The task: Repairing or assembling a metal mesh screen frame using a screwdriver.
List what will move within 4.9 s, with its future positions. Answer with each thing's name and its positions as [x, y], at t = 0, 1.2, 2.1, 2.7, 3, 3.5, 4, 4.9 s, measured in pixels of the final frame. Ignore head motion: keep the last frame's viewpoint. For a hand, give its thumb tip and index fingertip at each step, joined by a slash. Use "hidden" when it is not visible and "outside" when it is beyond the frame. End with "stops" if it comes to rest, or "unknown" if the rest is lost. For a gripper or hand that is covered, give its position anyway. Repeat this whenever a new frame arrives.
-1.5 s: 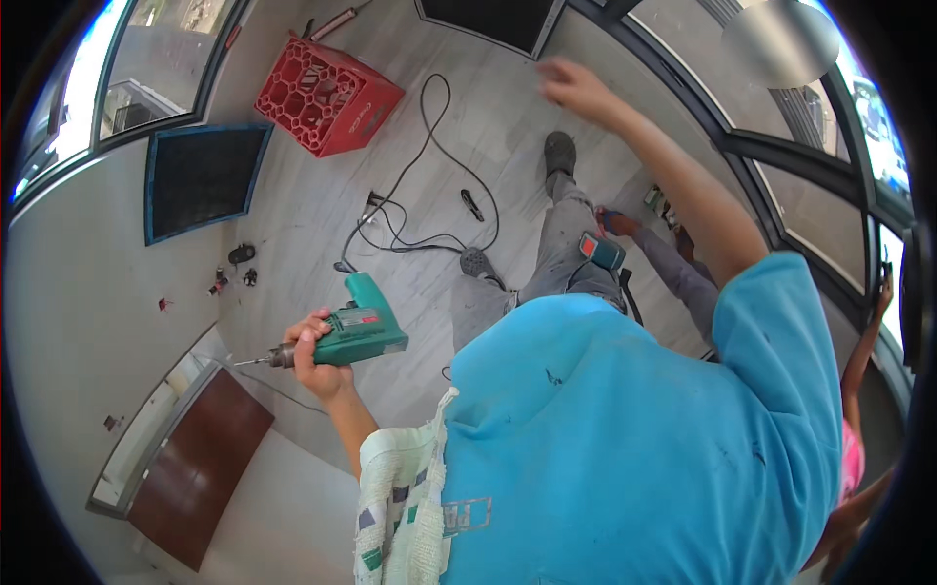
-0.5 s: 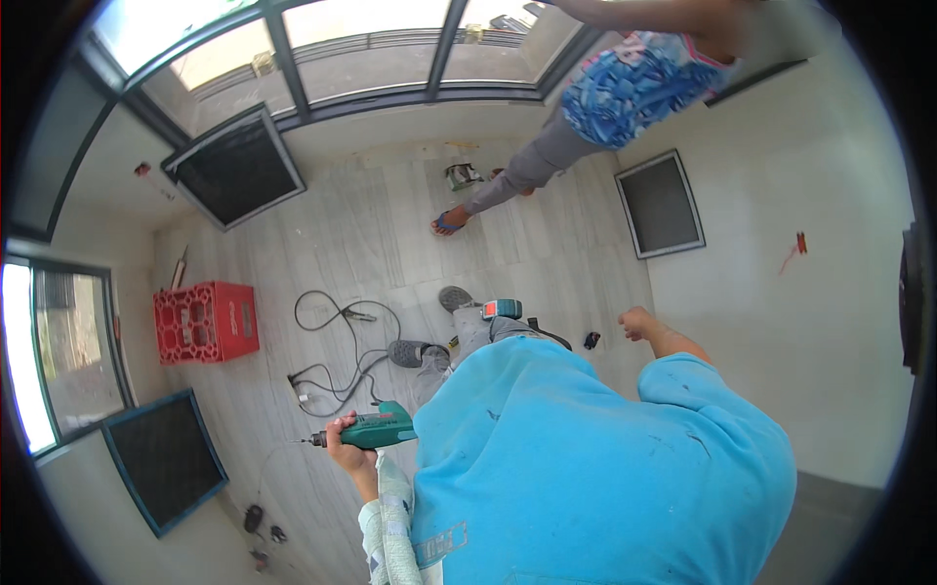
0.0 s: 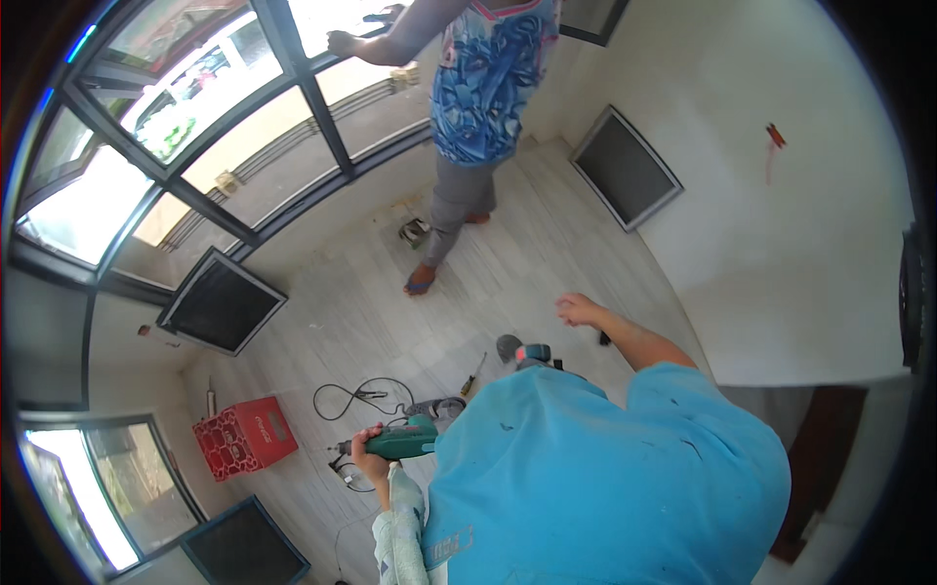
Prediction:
green corded drill: [400, 442] [458, 283] hidden hidden hidden [568, 277] [598, 272] hidden
gray metal-framed mesh screen: [625, 167] [625, 167] [633, 188] [607, 183] [616, 195] [635, 196] [636, 172] [603, 133]
left hand: [358, 434]/[368, 434] [425, 267]/[431, 267] [506, 258]/[503, 263] [525, 274]/[514, 278] [522, 252]/[515, 254] [546, 262]/[550, 261] [587, 252]/[588, 254] [643, 154]/[629, 164]
right hand: [558, 314]/[554, 306] [607, 247]/[605, 246] [651, 202]/[658, 200] [619, 195]/[618, 191] [634, 196]/[633, 193] [654, 187]/[651, 183] [673, 160]/[663, 159] [685, 134]/[666, 125]

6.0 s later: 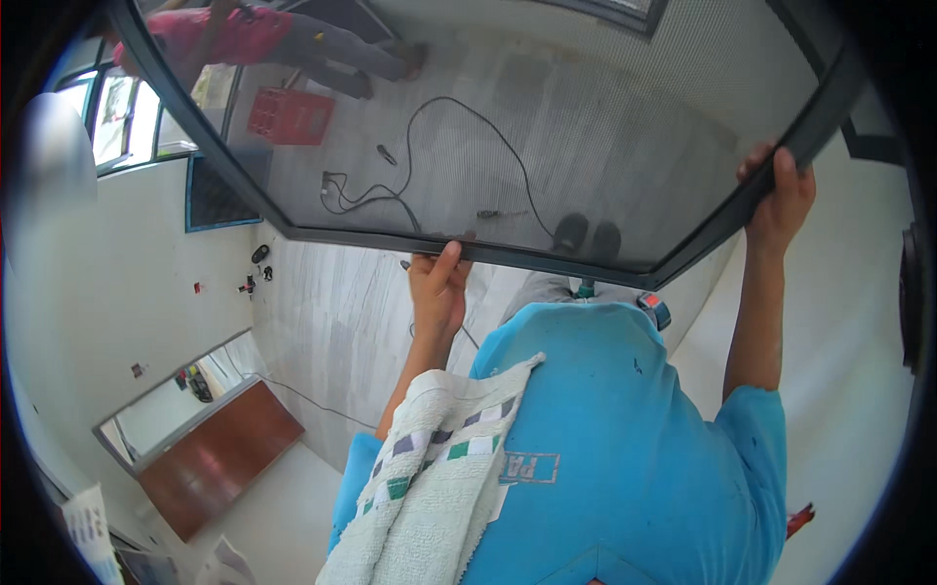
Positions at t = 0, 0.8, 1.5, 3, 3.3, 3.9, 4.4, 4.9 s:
gray metal-framed mesh screen: [476, 124] [463, 295] [482, 291] [548, 211] [561, 202] [557, 210] [486, 363] [484, 365]
left hand: [455, 245]/[443, 230] [456, 163]/[471, 154] [465, 189]/[480, 178] [515, 255]/[503, 229] [520, 256]/[507, 229] [518, 255]/[509, 232] [506, 246]/[510, 231] [493, 231]/[503, 218]
right hand: [780, 149]/[767, 142] [649, 301]/[670, 290] [673, 323]/[683, 278] [685, 341]/[706, 315] [695, 341]/[717, 317] [690, 359]/[709, 334] [681, 401]/[679, 368] [664, 391]/[680, 368]

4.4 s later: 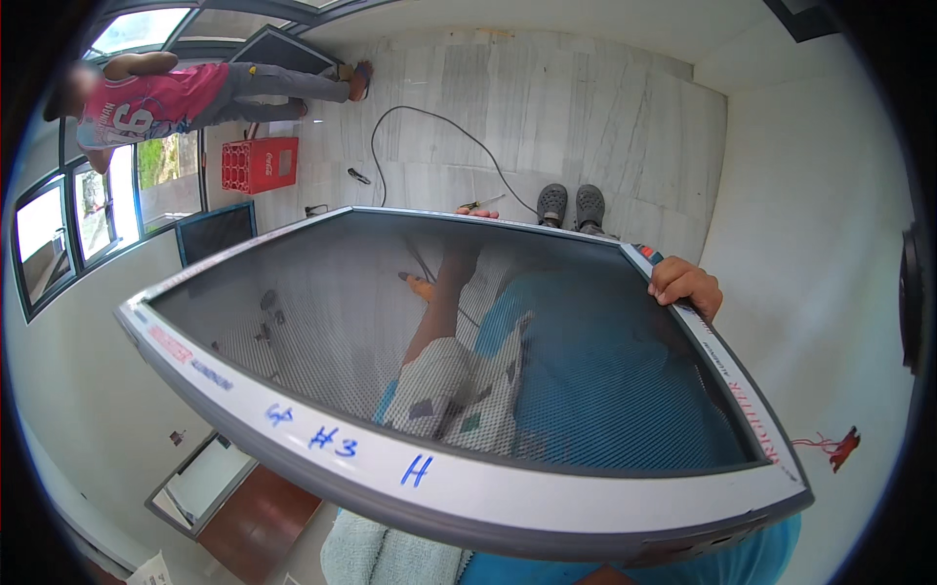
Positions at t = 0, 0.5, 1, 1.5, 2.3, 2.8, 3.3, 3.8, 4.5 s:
gray metal-framed mesh screen: [468, 344] [465, 346] [475, 345] [469, 347] [490, 83] [541, 74] [521, 60] [473, 25] [383, 118]
left hand: [469, 228]/[470, 212] [451, 217]/[458, 202] [504, 224]/[486, 204] [509, 215]/[489, 196] [470, 186]/[451, 170] [469, 181]/[454, 166] [439, 187]/[424, 168] [354, 240]/[355, 224] [323, 347]/[297, 320]
right hand: [672, 331]/[664, 297] [651, 326]/[664, 296] [636, 325]/[659, 301] [640, 325]/[663, 299] [689, 182]/[701, 140] [701, 200]/[717, 148] [735, 157]/[726, 111] [724, 99]/[702, 103] [670, 79]/[650, 106]

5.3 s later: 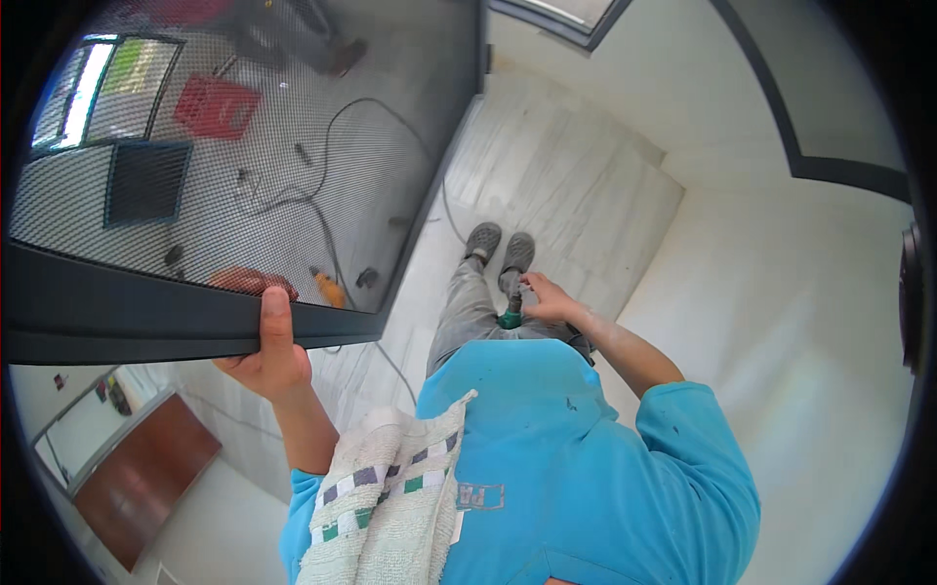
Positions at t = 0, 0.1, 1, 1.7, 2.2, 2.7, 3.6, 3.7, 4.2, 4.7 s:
green corded drill: [512, 309] [510, 314] [500, 195] [501, 191] [489, 193] stops
gray metal-framed mesh screen: [256, 161] [240, 174] [294, 221] [316, 249] [348, 258] [401, 256] [370, 294] [367, 297] [373, 285] [369, 281]
yellow and black screwdriver: [401, 221] [401, 221] [401, 221] [401, 221] [389, 225] [388, 224] [375, 261] [379, 271] [399, 281] [391, 281]
left hand: [268, 291]/[249, 291] [267, 292]/[257, 300] [319, 271]/[319, 277] [350, 280]/[351, 283] [379, 304]/[376, 307] [399, 316]/[392, 311] [391, 346]/[375, 350] [385, 362]/[367, 366] [391, 319]/[381, 325] [381, 314]/[380, 324]
right hand: [520, 300]/[522, 283] [516, 318]/[515, 293] [501, 223]/[497, 217] [489, 204]/[487, 197] [406, 224]/[402, 217] [404, 218]/[401, 218] [387, 235]/[383, 235] [394, 248]/[389, 248] [411, 279]/[405, 281] [409, 275]/[405, 278]

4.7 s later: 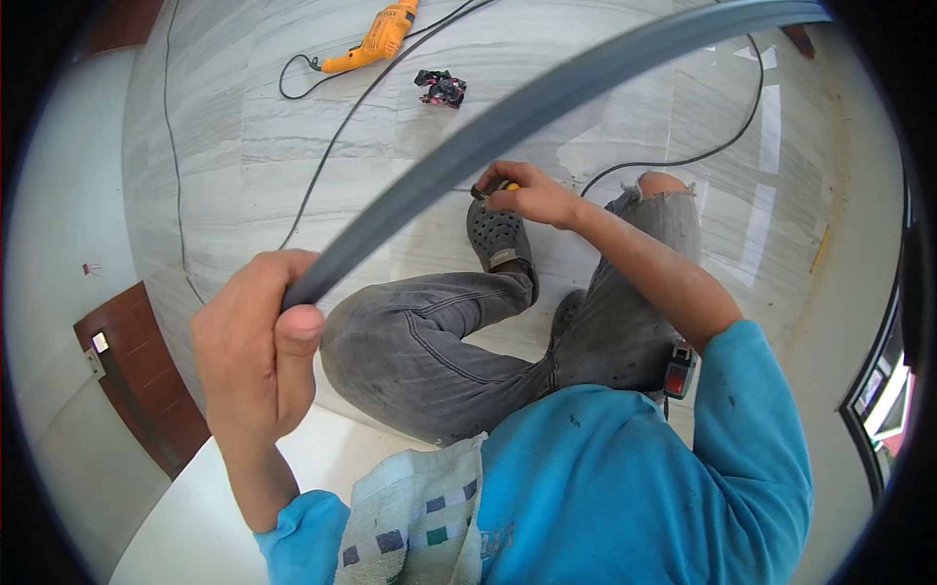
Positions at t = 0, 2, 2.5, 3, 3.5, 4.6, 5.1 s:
gray metal-framed mesh screen: [490, 135] [553, 250] [601, 250] [577, 247] [595, 239] [440, 117] [524, 72]
yellow and black screwdriver: [490, 190] [561, 222] [463, 216] [448, 248] [457, 246] [623, 171] [677, 88]
left hand: [352, 307]/[312, 275] [425, 418]/[428, 359] [458, 415]/[454, 357] [439, 429]/[423, 370] [445, 426]/[440, 371] [269, 210]/[244, 213] [265, 341]/[211, 346]
right hand: [499, 203]/[486, 190] [559, 227]/[555, 217] [464, 206]/[464, 198] [458, 213]/[453, 208] [461, 218]/[454, 214] [626, 174]/[626, 158] [679, 110]/[672, 90]

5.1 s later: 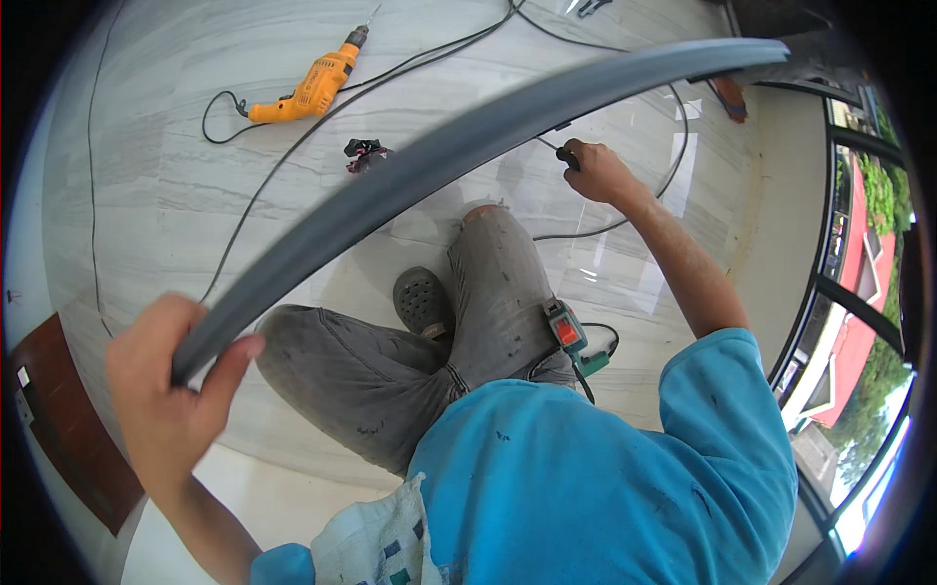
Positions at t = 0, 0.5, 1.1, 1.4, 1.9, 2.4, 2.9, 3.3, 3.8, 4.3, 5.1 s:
gray metal-framed mesh screen: [447, 158] [517, 210] [498, 179] [489, 187] [453, 170] [353, 139] [325, 162] [455, 191] [466, 178] [442, 156] [326, 34]
yellow and black screwdriver: [567, 156] hidden hidden hidden [584, 261] [615, 231] [532, 252] [516, 246] [489, 238] [455, 228] [587, 206]
left hand: [250, 334]/[204, 335] [220, 357]/[202, 333] [229, 319]/[204, 308] [223, 309]/[206, 304] [244, 306]/[215, 271] [264, 241]/[227, 228] [276, 249]/[239, 235] [288, 342]/[223, 303] [201, 289]/[208, 302] [174, 249]/[212, 288] unknown
right hand: [575, 171]/[571, 154] [572, 159]/[568, 154] [597, 136]/[593, 144] [572, 158]/[569, 153] [584, 244]/[575, 234] [615, 248]/[619, 216] [547, 274]/[542, 238] [457, 267]/[442, 247] [470, 269]/[444, 243] [477, 241]/[435, 224] [571, 207]/[570, 186]

